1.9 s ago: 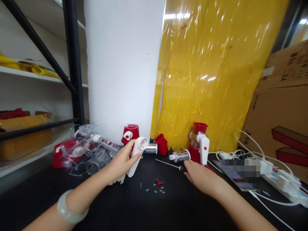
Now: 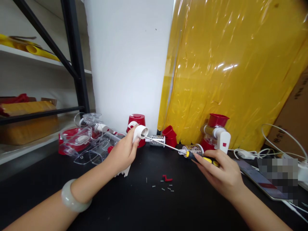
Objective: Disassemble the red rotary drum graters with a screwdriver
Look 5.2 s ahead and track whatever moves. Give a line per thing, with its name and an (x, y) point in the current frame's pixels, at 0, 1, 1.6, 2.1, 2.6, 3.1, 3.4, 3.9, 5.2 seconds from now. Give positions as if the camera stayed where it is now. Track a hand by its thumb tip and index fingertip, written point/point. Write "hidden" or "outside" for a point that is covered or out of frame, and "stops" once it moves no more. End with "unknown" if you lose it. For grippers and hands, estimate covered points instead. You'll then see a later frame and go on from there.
screwdriver with black and yellow handle: (182, 151) (180, 152) (180, 153) (180, 150) (184, 148) (192, 160) (193, 155) (188, 152) (190, 157)
white crank handle with red grip: (135, 139) (135, 140) (135, 140) (133, 139) (132, 135) (137, 142) (140, 145) (136, 142) (135, 140)
left hand: (138, 139)/(138, 126) (137, 140)/(138, 131) (137, 140)/(137, 132) (136, 138)/(135, 133) (136, 135)/(135, 129) (140, 142)/(143, 134) (143, 145)/(146, 138) (139, 141)/(141, 136) (140, 139)/(141, 133)
right hand: (201, 160)/(195, 156) (194, 157)/(194, 151) (197, 149)/(195, 160) (198, 161)/(201, 153) (205, 155)/(203, 152) (215, 181)/(216, 183) (232, 160)/(218, 154) (213, 166)/(215, 158) (217, 177)/(214, 181)

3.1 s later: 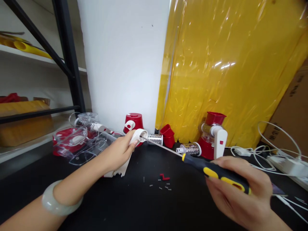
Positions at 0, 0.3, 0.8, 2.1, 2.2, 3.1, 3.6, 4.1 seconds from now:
screwdriver with black and yellow handle: (189, 159) (190, 154) (184, 151) (186, 156) (185, 157) (189, 157) (185, 155) (188, 153)
white crank handle with red grip: (133, 142) (137, 145) (133, 142) (132, 139) (132, 139) (132, 137) stops
right hand: (212, 180)/(212, 183) (228, 159)/(214, 153) (209, 165)/(211, 157) (214, 175)/(210, 180) (213, 178)/(212, 185) (215, 185)/(217, 164) (211, 173)/(207, 177) (214, 164)/(209, 155)

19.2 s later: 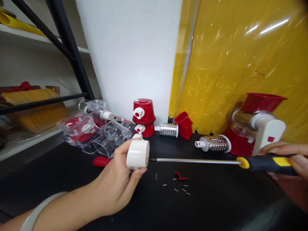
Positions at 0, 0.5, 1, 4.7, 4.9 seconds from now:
screwdriver with black and yellow handle: hidden hidden (215, 174) (211, 151) (196, 142)
white crank handle with red grip: (135, 156) (145, 154) (149, 159) (131, 146) (126, 143)
left hand: (137, 166)/(140, 143) (143, 161)/(153, 138) (148, 167)/(159, 151) (136, 153)/(133, 128) (132, 150)/(129, 126)

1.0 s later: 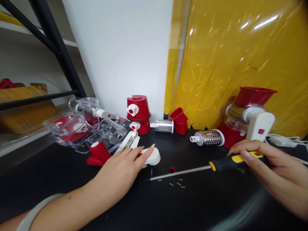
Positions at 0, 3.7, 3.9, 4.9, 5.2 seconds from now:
screwdriver with black and yellow handle: (208, 167) (204, 145) (190, 137) (190, 130) (191, 130)
white crank handle with red grip: (143, 156) (122, 144) (118, 141) (122, 143) (121, 144)
left hand: (143, 164)/(154, 147) (127, 151)/(125, 125) (124, 148)/(120, 123) (127, 148)/(125, 128) (127, 148)/(124, 128)
right hand: (238, 154)/(232, 152) (246, 143)/(229, 137) (225, 121)/(213, 136) (221, 126)/(214, 125) (225, 130)/(217, 120)

